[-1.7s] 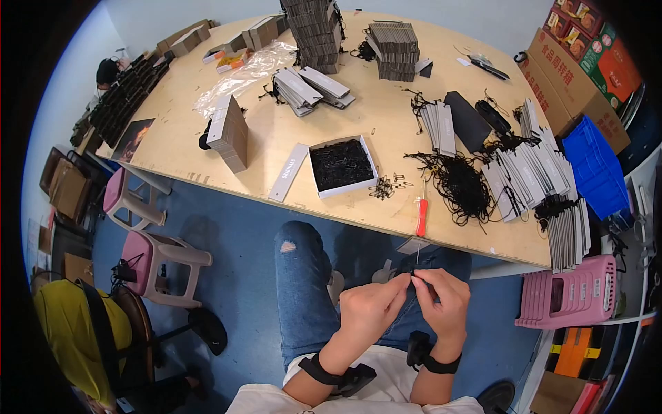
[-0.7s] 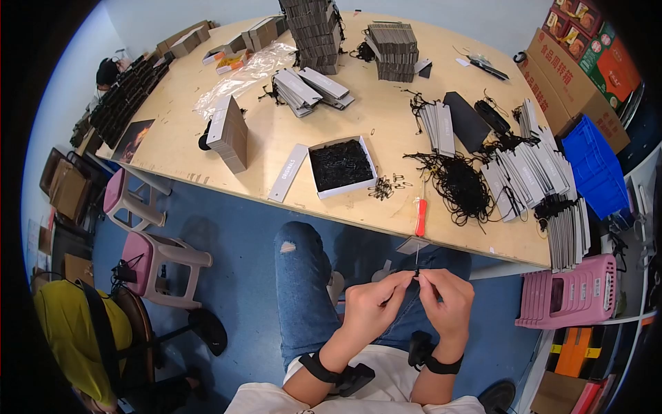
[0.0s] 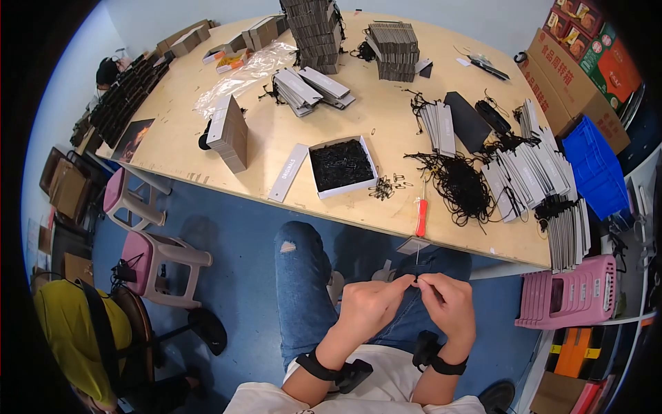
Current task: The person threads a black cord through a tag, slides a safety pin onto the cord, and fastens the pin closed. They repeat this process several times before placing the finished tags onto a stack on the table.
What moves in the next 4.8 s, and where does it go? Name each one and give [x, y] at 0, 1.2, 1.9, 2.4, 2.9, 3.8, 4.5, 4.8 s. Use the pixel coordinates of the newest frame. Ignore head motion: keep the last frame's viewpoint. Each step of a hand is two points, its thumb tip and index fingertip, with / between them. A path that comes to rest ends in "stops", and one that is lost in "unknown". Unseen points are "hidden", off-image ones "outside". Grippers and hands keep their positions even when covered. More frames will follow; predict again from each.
black cord: [416, 279] [410, 276] [413, 277] [416, 276] [407, 292] [430, 269] [446, 259] [438, 262]
left hand: [397, 288]/[410, 278] [404, 280]/[406, 280] [405, 285]/[410, 273] [404, 290]/[410, 278] [400, 292]/[399, 291] [390, 267]/[401, 260] [409, 256]/[411, 243] [408, 248]/[413, 237]
right hand: [421, 284]/[422, 280] [417, 278]/[418, 273] [420, 280]/[423, 277] [420, 279]/[425, 269] [410, 296]/[413, 288] [462, 275]/[464, 272] [475, 266]/[479, 264] [460, 272]/[465, 271]

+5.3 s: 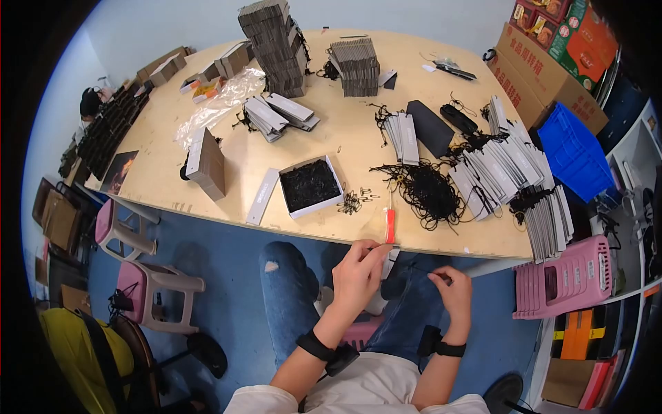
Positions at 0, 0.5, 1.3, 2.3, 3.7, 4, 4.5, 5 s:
gray paper tag: [390, 263] [397, 275] [394, 295] [387, 293] [387, 306] [385, 306] [386, 311] [380, 317]
black cord: [413, 270] [416, 273] [407, 280] [387, 281] [384, 288] [383, 287] [380, 288] [367, 283]
left hand: [384, 257]/[387, 249] [381, 271]/[378, 266] [384, 288]/[383, 277] [379, 292]/[378, 276] [382, 298]/[381, 283] [381, 294]/[379, 281] [373, 289]/[373, 283] [363, 283]/[363, 283]
right hand: [431, 275]/[436, 273] [434, 276]/[435, 272] [424, 278]/[427, 276] [393, 279]/[394, 275] [393, 287]/[392, 286] [392, 281]/[393, 279] [385, 282]/[387, 279] [373, 290]/[373, 281]

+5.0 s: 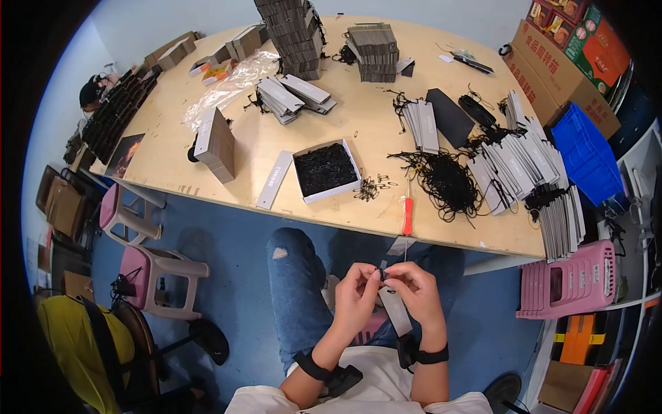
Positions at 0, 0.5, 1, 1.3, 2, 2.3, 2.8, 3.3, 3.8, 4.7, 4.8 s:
gray paper tag: [395, 310] [388, 315] [372, 311] [371, 310] [369, 294] [360, 273] [426, 117] [432, 120] [424, 121] [381, 145] [380, 146]
black cord: [382, 274] [352, 278] [335, 264] [339, 263] [358, 270] [332, 253] [395, 92] hidden hidden [382, 113] [378, 113]
left hand: [378, 274]/[377, 273] [329, 252]/[329, 252] [307, 243]/[308, 245] [311, 244]/[318, 246] [364, 312]/[382, 282] [355, 290]/[363, 264] [366, 290]/[374, 270] [365, 281]/[373, 269] [367, 281]/[377, 270] unknown
right hand: [388, 282]/[389, 272] [378, 291]/[375, 281] [369, 290]/[367, 278] [371, 292]/[367, 278] [384, 278]/[389, 258] [384, 297]/[384, 286] [438, 138]/[439, 130] [442, 145]/[448, 136] [411, 167]/[417, 149] [391, 162]/[390, 159] [397, 162]/[392, 158]

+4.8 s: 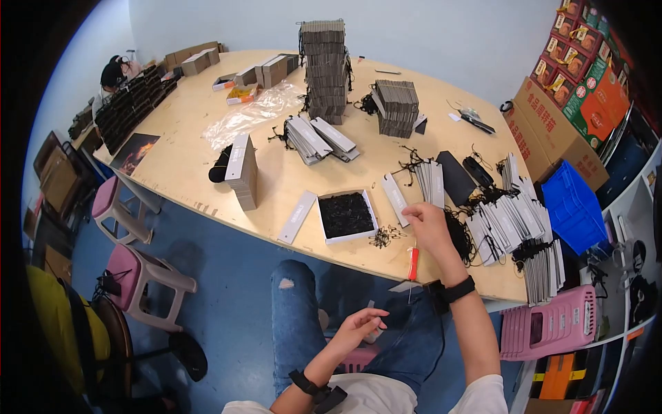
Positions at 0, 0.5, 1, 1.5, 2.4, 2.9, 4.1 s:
gray paper tag: [395, 200] [438, 183] stops
black cord: [398, 171] [414, 164] [414, 166] [414, 166] hidden hidden hidden
black cord: hidden hidden hidden [412, 221] [443, 259] [488, 246] [395, 325]
right hand: [409, 216]/[405, 212] [449, 198]/[444, 192] [442, 208]/[449, 199] [407, 234]/[410, 233] [456, 273]/[460, 268] [508, 247]/[508, 249] [402, 328]/[404, 318]

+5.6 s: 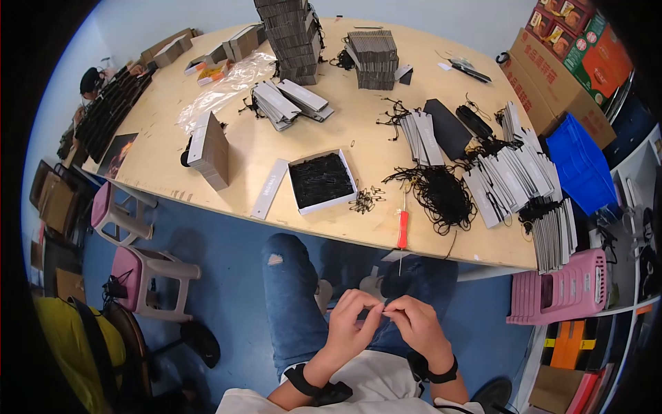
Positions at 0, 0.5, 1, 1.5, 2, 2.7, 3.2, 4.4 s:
black cord: [384, 306] [386, 304] [381, 311] [411, 293] [396, 300] [391, 305] [389, 303] [349, 302]
left hand: [379, 305]/[376, 305] [379, 303]/[380, 301] [370, 299]/[367, 301] [344, 285]/[340, 287] [388, 310]/[389, 308] [382, 309]/[385, 304] [380, 306]/[383, 303] [338, 290]/[344, 292]
right hand: [386, 313]/[392, 308] [390, 313]/[395, 308] [392, 325]/[396, 318] [505, 283]/[496, 283] [406, 293]/[410, 288] [399, 307]/[404, 302] [394, 309]/[403, 305] [357, 318]/[357, 310]

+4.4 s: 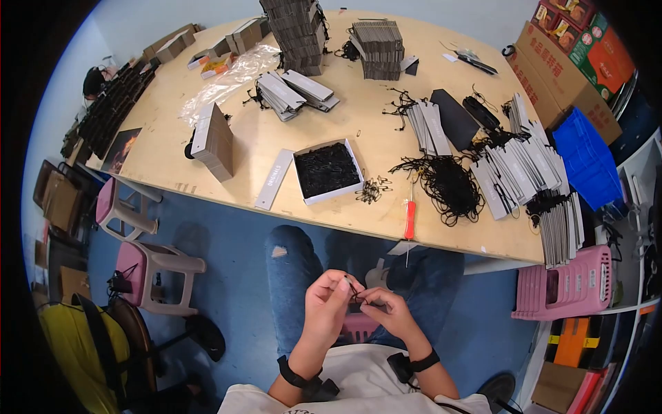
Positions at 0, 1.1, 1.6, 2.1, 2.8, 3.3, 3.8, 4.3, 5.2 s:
black cord: [355, 294] [385, 291] [387, 294] [388, 308] [395, 304] [395, 306] [397, 308] [396, 305] [385, 304]
left hand: [343, 281]/[350, 283] [370, 290]/[372, 287] [372, 290]/[372, 288] [367, 282]/[368, 284] [391, 303]/[390, 303] [392, 305]/[392, 305] [393, 310]/[396, 307] [394, 304]/[395, 303] [387, 309]/[389, 296]
right hand: [363, 310]/[363, 302] [400, 292]/[399, 288] [401, 296]/[402, 290] [403, 326]/[406, 312] [394, 303]/[398, 300] [396, 307]/[400, 302] [398, 312]/[401, 306] [396, 308]/[400, 304] [399, 300]/[401, 298]

